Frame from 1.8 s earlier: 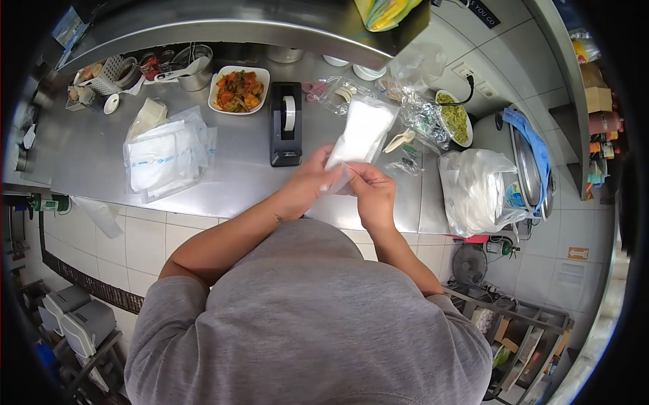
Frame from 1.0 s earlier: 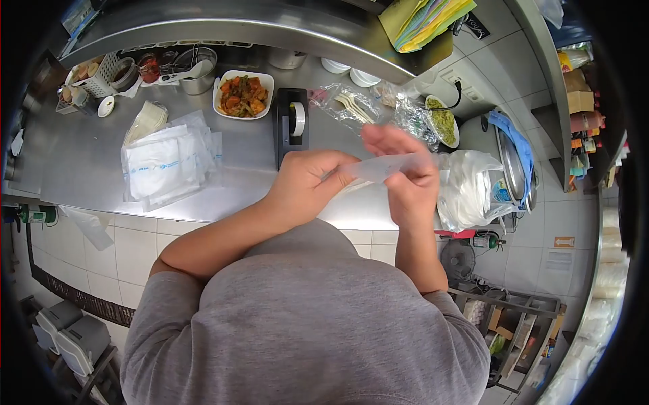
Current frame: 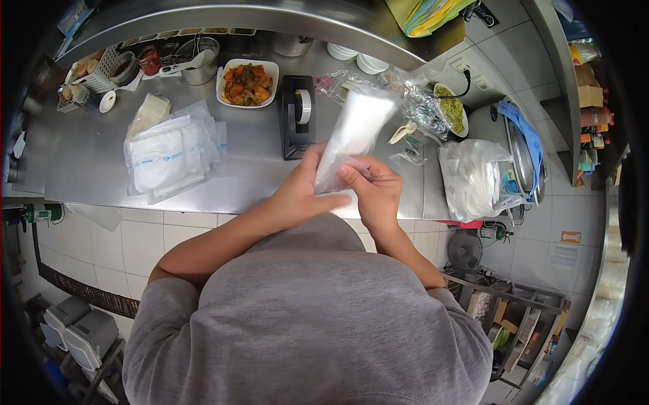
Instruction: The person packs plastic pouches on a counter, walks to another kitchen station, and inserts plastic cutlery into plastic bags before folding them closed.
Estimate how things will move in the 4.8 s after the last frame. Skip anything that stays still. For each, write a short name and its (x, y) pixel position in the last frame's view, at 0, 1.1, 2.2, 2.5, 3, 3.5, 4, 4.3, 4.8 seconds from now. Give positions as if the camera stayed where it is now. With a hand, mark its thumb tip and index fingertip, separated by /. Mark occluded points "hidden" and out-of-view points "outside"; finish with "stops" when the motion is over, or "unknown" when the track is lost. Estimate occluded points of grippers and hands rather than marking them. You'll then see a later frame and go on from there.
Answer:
clear plastic pouch with white napkin: (353, 137) (257, 115) (338, 134) (381, 151) hidden hidden hidden hidden hidden
cream plastic spoon: hidden hidden hidden hidden (461, 147) (430, 136) (406, 132) stops
left hand: (339, 183)/(341, 146) (245, 133)/(247, 110) (322, 147)/(328, 137) (372, 156)/(376, 152) (440, 174)/(438, 175) (444, 180)/(441, 176) (431, 178)/(430, 175) (387, 169)/(387, 159) (178, 138)/(175, 138)
right hand: (342, 164)/(342, 158) (311, 159)/(305, 161) (331, 152)/(339, 154) (391, 157)/(399, 160) (507, 188)/(510, 185) (421, 149)/(418, 144) (413, 136)/(410, 134) (416, 153)/(415, 142) (383, 184)/(380, 172)

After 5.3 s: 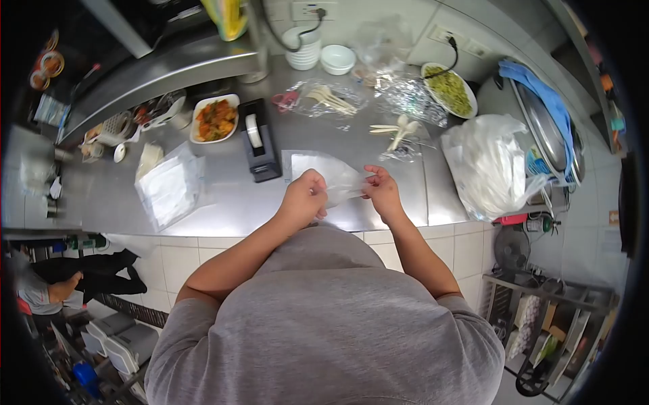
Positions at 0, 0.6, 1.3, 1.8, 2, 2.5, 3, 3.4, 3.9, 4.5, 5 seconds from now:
clear plastic pouch with white napkin: (324, 178) (338, 184) (338, 184) (338, 184) (338, 184) (338, 184) (338, 184) (338, 184) (328, 183) (370, 192) (384, 197)
crinkled clear cutlery wrapper: (330, 100) (343, 103) (320, 110) (327, 104) (326, 110) (324, 124) (322, 141) stops
cream plastic spoon: hidden hidden (441, 156) (459, 154) (464, 149) (455, 155) (431, 198) (405, 220) (405, 177) hidden hidden
cream plastic fork: hidden hidden hidden (338, 103) (387, 68) (423, 115) (434, 195) (408, 218) (407, 179) hidden hidden
left hand: (327, 194)/(324, 188) (360, 97)/(359, 91) (344, 99)/(345, 99) (331, 93)/(333, 93) (374, 70)/(374, 67) (412, 107)/(409, 103) (436, 188)/(434, 197) (422, 201)/(428, 216) (376, 175)/(376, 167) (374, 201)/(376, 180) (364, 195)/(367, 184)
right hand: (361, 184)/(365, 166) (418, 134)/(417, 136) (452, 171)/(450, 173) (467, 172)/(464, 173) (476, 167)/(475, 167) (466, 169)/(465, 167) (450, 186)/(448, 172) (437, 199)/(436, 195) (433, 176)/(430, 175) (411, 196)/(407, 187) (389, 200)/(388, 187)

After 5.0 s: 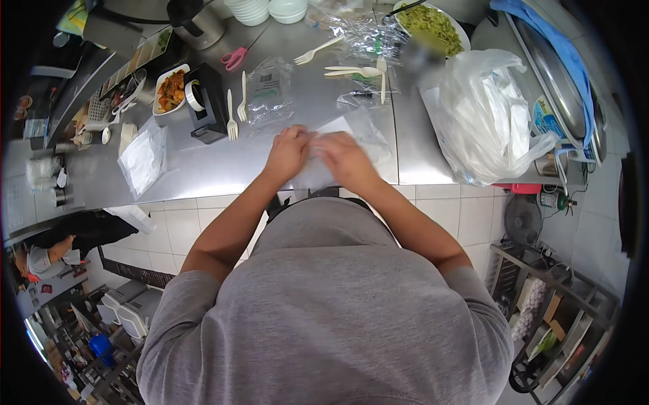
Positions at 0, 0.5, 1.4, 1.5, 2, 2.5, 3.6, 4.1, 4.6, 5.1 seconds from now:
clear plastic pouch with white napkin: (340, 150) (328, 151) (325, 151) (326, 147) (317, 140) (319, 140) (315, 142) (309, 146) (315, 145) (320, 139)
left hand: (309, 147)/(313, 135) (296, 144)/(310, 130) (297, 181)/(300, 173) (292, 165)/(291, 161) (279, 138)/(277, 135) (296, 156)/(303, 141) (287, 163)/(291, 150) (285, 165)/(286, 153) (290, 162)/(285, 137) (295, 154)/(297, 137)
right hand: (325, 153)/(323, 137) (355, 139)/(366, 115) (365, 179)/(361, 153) (367, 174)/(364, 154) (367, 131)/(371, 135) (307, 164)/(322, 132) (225, 138)/(225, 145) (293, 128)/(302, 136) (294, 137)/(303, 137) (380, 140)/(386, 127)

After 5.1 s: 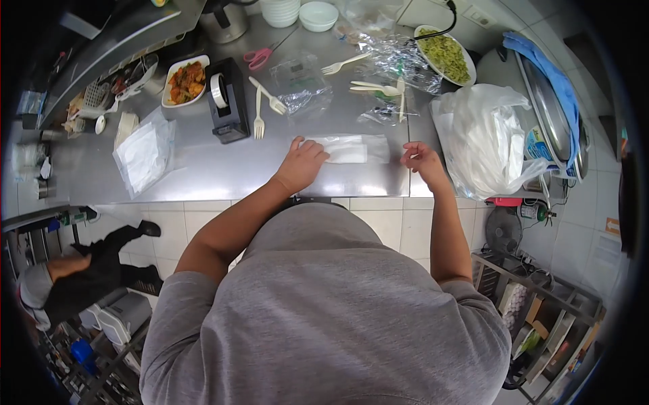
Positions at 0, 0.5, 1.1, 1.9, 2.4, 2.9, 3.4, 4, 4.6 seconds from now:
clear plastic pouch with white napkin: (342, 150) (431, 120) (416, 119) (380, 114) (283, 115) (235, 141) (221, 153) (233, 119) (215, 128)
left hand: (324, 163)/(327, 147) (345, 138)/(350, 126) (407, 108)/(403, 99) (374, 151)/(372, 124) (291, 130)/(301, 116) (222, 117)/(249, 121) (214, 139)/(213, 131) (212, 146)/(232, 130) (198, 146)/(218, 134)
right hand: (402, 157)/(406, 145) (461, 91)/(460, 85) (454, 78)/(445, 62) (376, 144)/(373, 139) (289, 151)/(288, 148) (239, 154)/(239, 150) (224, 139)/(221, 129) (224, 160)/(225, 154) (233, 135)/(239, 130)

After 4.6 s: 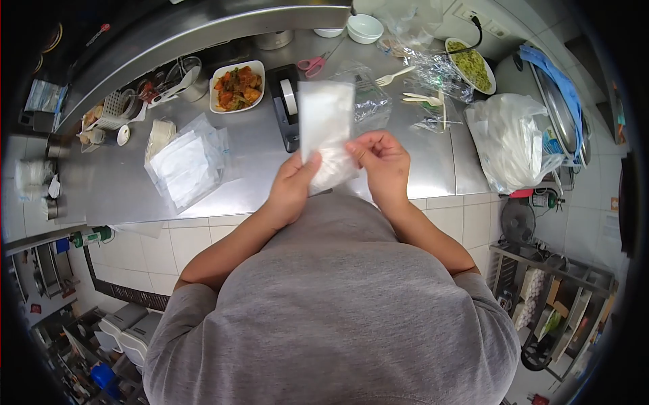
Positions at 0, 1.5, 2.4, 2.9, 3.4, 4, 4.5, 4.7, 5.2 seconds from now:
clear plastic pouch with white napkin: (328, 134) (283, 133) (507, 114) hidden hidden hidden hidden hidden hidden
clear plastic pouch with white napkin: (185, 165) (185, 165) (185, 165) (185, 165) (183, 171) (374, 159) (406, 165) stops
cream plastic fork: (323, 119) (323, 119) (323, 119) (323, 119) (323, 119) (323, 119) (321, 106) (314, 108) (353, 117)
left hand: (315, 152)/(328, 141) (269, 146)/(282, 147) (420, 146)/(423, 140) (351, 136)/(348, 126) (213, 146)/(200, 150) (372, 170)/(369, 175) (340, 121)/(335, 115) (332, 126)/(332, 118) (347, 116)/(348, 113)
right hand: (348, 142)/(352, 138) (307, 154)/(312, 154) (507, 132)/(512, 128) (541, 132)/(541, 125) (485, 105)/(484, 94) (407, 156)/(403, 153) (441, 101)/(438, 96) (415, 93)/(412, 91) (409, 87)/(406, 83)

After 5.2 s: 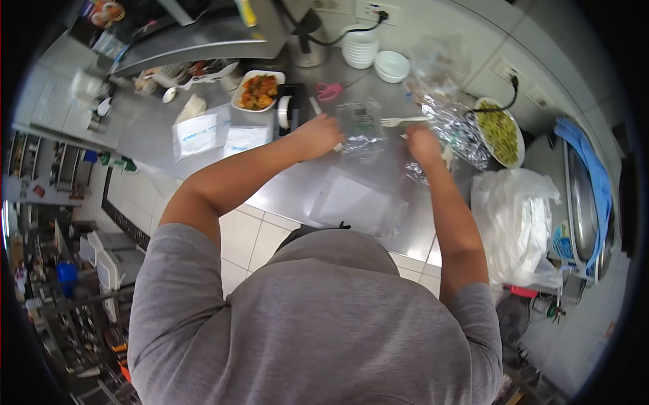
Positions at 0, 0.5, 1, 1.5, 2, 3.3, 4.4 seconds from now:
clear plastic pouch with white napkin: (355, 205) (355, 205) (355, 205) (359, 205) (377, 211) (367, 200) (372, 188)
cream plastic fork: (336, 146) (361, 149) (389, 172) (410, 231) hidden hidden hidden
cream plastic spoon: (421, 142) (359, 145) (388, 169) (408, 227) hidden hidden hidden
left hand: (327, 143)/(330, 141) (337, 126)/(349, 125) (367, 139)/(374, 139) (393, 225)/(383, 218) (368, 220)/(376, 196) (340, 199)/(359, 181) (336, 172)/(336, 173)
right hand: (411, 134)/(410, 129) (398, 157)/(403, 160) (416, 188)/(420, 183) (431, 239)/(431, 237) (414, 224)/(422, 217) (370, 215)/(378, 204) (402, 206)/(403, 207)

